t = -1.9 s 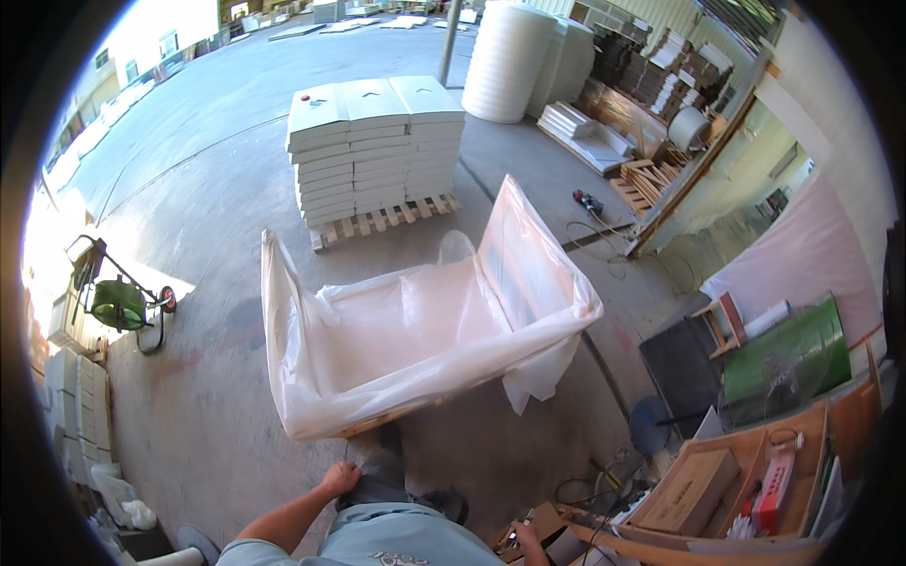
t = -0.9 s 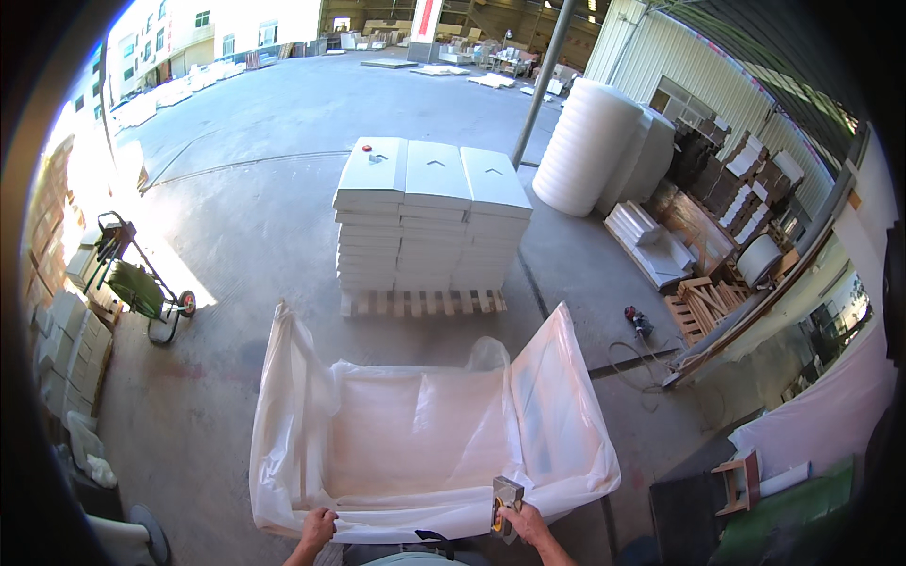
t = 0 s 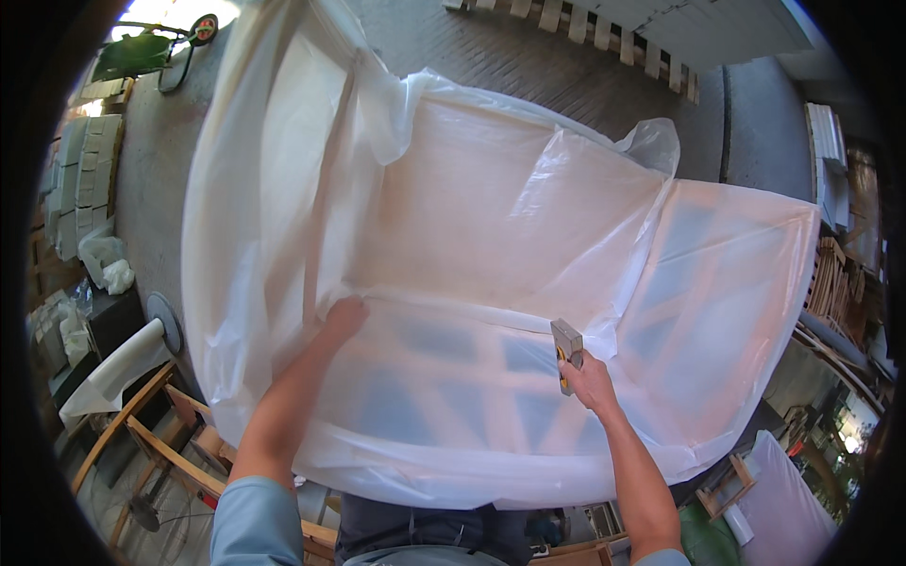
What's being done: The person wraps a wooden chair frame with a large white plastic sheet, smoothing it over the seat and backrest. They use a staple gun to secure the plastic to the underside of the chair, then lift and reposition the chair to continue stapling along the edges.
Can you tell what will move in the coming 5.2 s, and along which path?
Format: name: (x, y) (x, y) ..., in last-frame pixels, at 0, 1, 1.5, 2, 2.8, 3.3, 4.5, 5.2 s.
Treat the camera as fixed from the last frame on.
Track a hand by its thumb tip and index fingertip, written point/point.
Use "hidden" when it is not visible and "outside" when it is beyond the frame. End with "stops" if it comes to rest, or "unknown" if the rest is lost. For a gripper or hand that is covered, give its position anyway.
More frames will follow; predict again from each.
metal staple gun with yellow trim: (568, 351) (507, 317) (478, 312) (401, 335) (487, 304) (598, 332) (504, 346) (622, 356)
large white plastic sheet: (481, 276) (459, 299) (443, 294) (443, 298) (467, 288) (505, 289) (480, 279) (520, 285)
left hand: (363, 307)/(358, 308) (355, 324)/(357, 323) (356, 337)/(365, 333) (353, 346)/(364, 342) (369, 334)/(370, 330) (493, 342)/(493, 330) (463, 336)/(459, 331) (469, 399)/(466, 391)
right hand: (564, 364)/(571, 359) (500, 321)/(509, 326) (472, 315)/(479, 321) (392, 329)/(406, 338) (487, 297)/(482, 308) (595, 326)/(593, 338) (494, 335)/(500, 343) (618, 362)/(620, 364)

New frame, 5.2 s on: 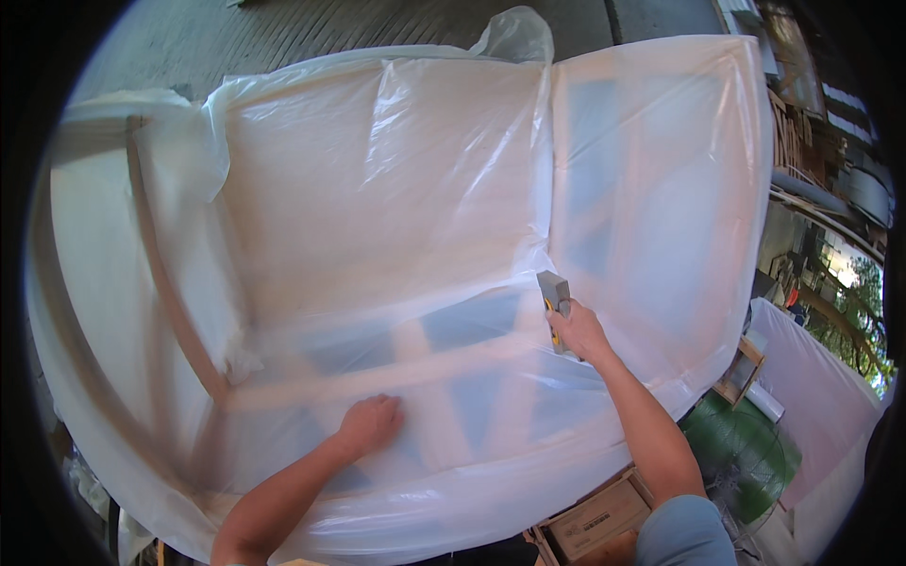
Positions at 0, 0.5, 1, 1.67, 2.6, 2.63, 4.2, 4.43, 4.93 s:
metal staple gun with yellow trim: (555, 304) (609, 403) (606, 384) (591, 370) (565, 382) (564, 385) (592, 343) (590, 344) (587, 335)
large white plastic sheet: (403, 269) (403, 269) (403, 269) (403, 269) (403, 269) (403, 269) (428, 280) stops
left hand: (397, 417)/(394, 406) (392, 502)/(386, 492) (374, 485)/(371, 482) (357, 474)/(352, 474) (339, 478)/(336, 477) (340, 480)/(337, 478) (502, 310)/(499, 302) (541, 323)/(542, 315) (489, 310)/(485, 303)
right hand: (550, 314)/(558, 312) (600, 412)/(614, 395) (597, 405)/(608, 389) (584, 389)/(591, 377) (558, 405)/(570, 384) (557, 406)/(570, 385) (594, 352)/(587, 351) (592, 352)/(586, 351) (591, 342)/(585, 341)

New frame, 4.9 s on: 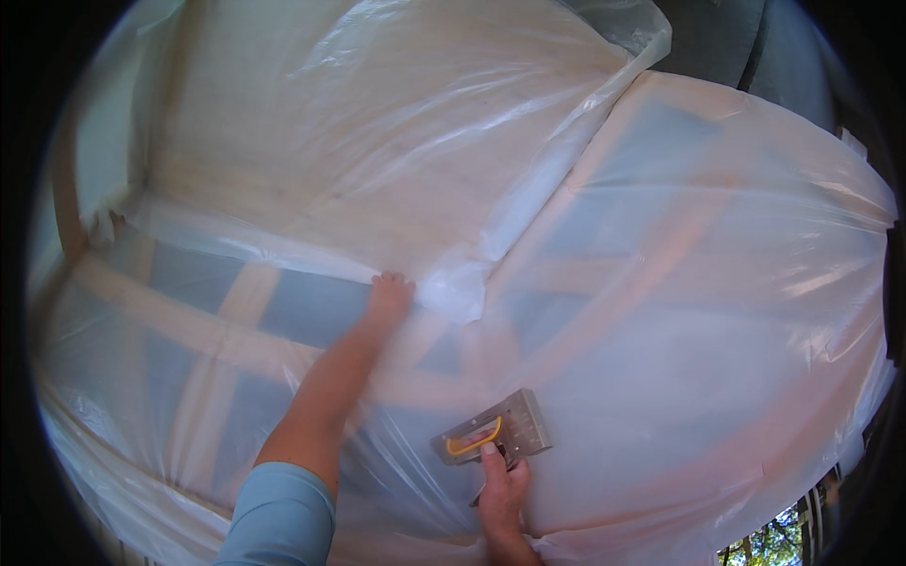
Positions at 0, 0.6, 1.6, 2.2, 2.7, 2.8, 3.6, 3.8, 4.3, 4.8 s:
metal staple gun with yellow trim: (493, 432) (458, 324) (482, 335) (466, 336) (453, 339) (456, 332) (539, 342) (546, 369) (665, 460) (676, 473)
large white plastic sheet: (354, 219) (319, 257) (336, 271) (349, 248) (339, 255) (341, 251) (434, 186) stops
left hand: (407, 296)/(408, 285) (395, 324)/(393, 314) (405, 337)/(405, 337) (431, 322)/(439, 315) (422, 329)/(431, 323) (419, 325)/(427, 319) (509, 404)/(494, 395) (518, 465)/(504, 451) (535, 511)/(529, 514) (540, 500)/(520, 505)
right hand: (491, 446)/(485, 436) (446, 341)/(462, 341) (474, 322)/(478, 329) (456, 322)/(462, 331) (444, 324)/(449, 331) (439, 325)/(448, 323) (539, 333)/(537, 336) (544, 367)/(543, 365) (662, 480)/(671, 454) (676, 476)/(684, 472)

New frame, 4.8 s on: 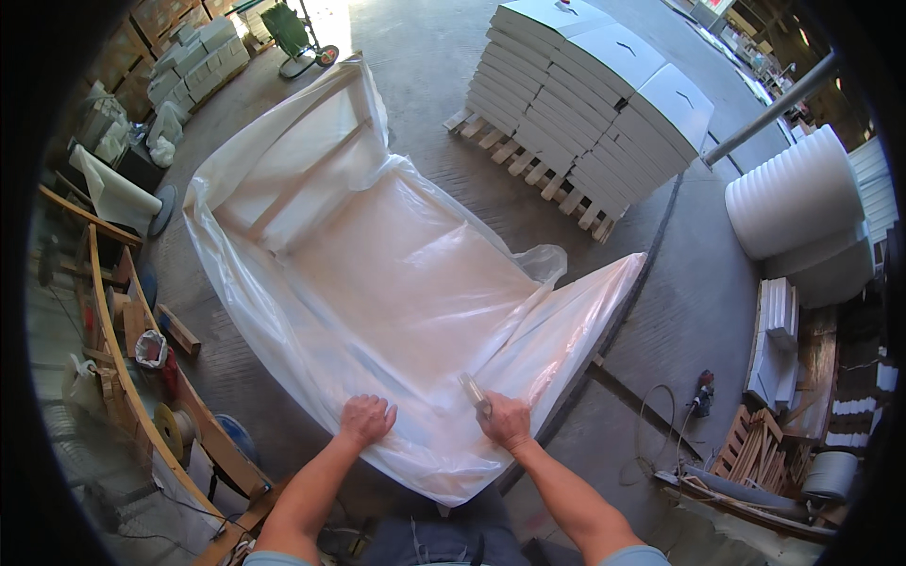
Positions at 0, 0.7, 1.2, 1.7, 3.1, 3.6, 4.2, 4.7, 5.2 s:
metal staple gun with yellow trim: (477, 396) (476, 394) (466, 394) (463, 399) (512, 287) (497, 307) (486, 318) (472, 327) (450, 383)
large white plastic sheet: (389, 297) (389, 297) (389, 297) (389, 297) (413, 341) stops
left hand: (393, 408)/(381, 413) (391, 406)/(378, 410) (385, 408)/(372, 412) (385, 408)/(372, 413) (432, 382)/(427, 374) (438, 395)/(438, 392) (436, 413)/(437, 413) (440, 421)/(438, 423) (447, 427)/(444, 433)
right hand: (482, 407)/(486, 400) (476, 405)/(481, 399) (471, 410)/(475, 394) (470, 415)/(472, 399) (507, 285)/(517, 288) (493, 308)/(503, 308) (483, 320)/(493, 318) (470, 327)/(476, 327) (442, 387)/(451, 385)

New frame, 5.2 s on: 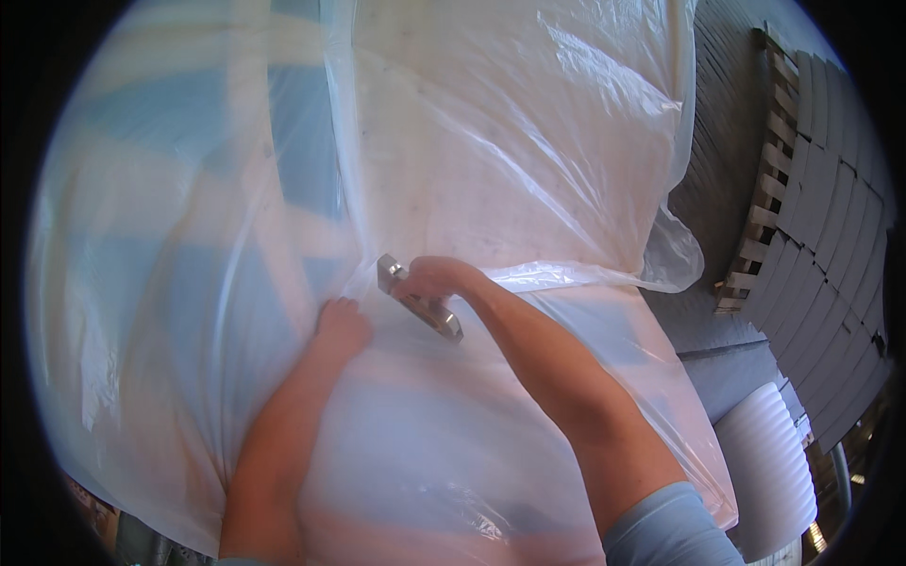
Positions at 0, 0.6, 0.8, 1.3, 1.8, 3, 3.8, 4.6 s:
metal staple gun with yellow trim: (419, 297) (388, 320) (391, 317) (638, 250) (616, 298) (672, 302) (659, 332) (579, 304)
large white plastic sheet: (432, 177) (427, 180) (432, 179) (452, 183) (460, 179) (485, 184) (494, 179) (460, 190)
left hand: (361, 332)/(353, 328) (340, 287)/(342, 283) (336, 250)/(341, 241) (477, 292)/(472, 283) (501, 333)/(518, 332) (618, 326)/(626, 312) (621, 337)/(630, 332) (467, 352)/(467, 340)
right hand: (402, 297)/(419, 296) (360, 316)/(368, 314) (366, 304)/(382, 308) (637, 237)/(638, 256) (607, 296)/(617, 300) (665, 297)/(673, 306) (648, 324)/(652, 324) (566, 294)/(585, 305)

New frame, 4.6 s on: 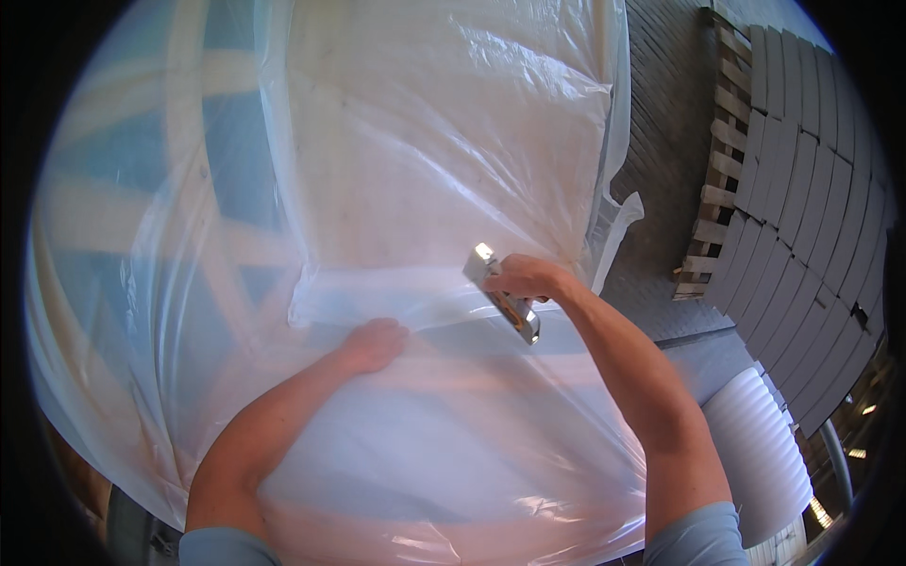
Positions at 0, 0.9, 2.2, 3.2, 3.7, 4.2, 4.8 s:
metal staple gun with yellow trim: (503, 293) (430, 313) (639, 456) (537, 221) (475, 83) (484, 121) (485, 308)
large white plastic sheet: (382, 191) (370, 194) (368, 59) stops
left hand: (399, 346)/(402, 336) (372, 342)/(367, 345) (279, 466)/(276, 472) (53, 237)/(46, 228) unknown
right hand: (486, 284)/(511, 294) (402, 304)/(428, 308) (613, 473)/(623, 462) (523, 235)/(529, 236) (463, 83)/(478, 99) (471, 122)/(481, 138) (462, 307)/(481, 317)

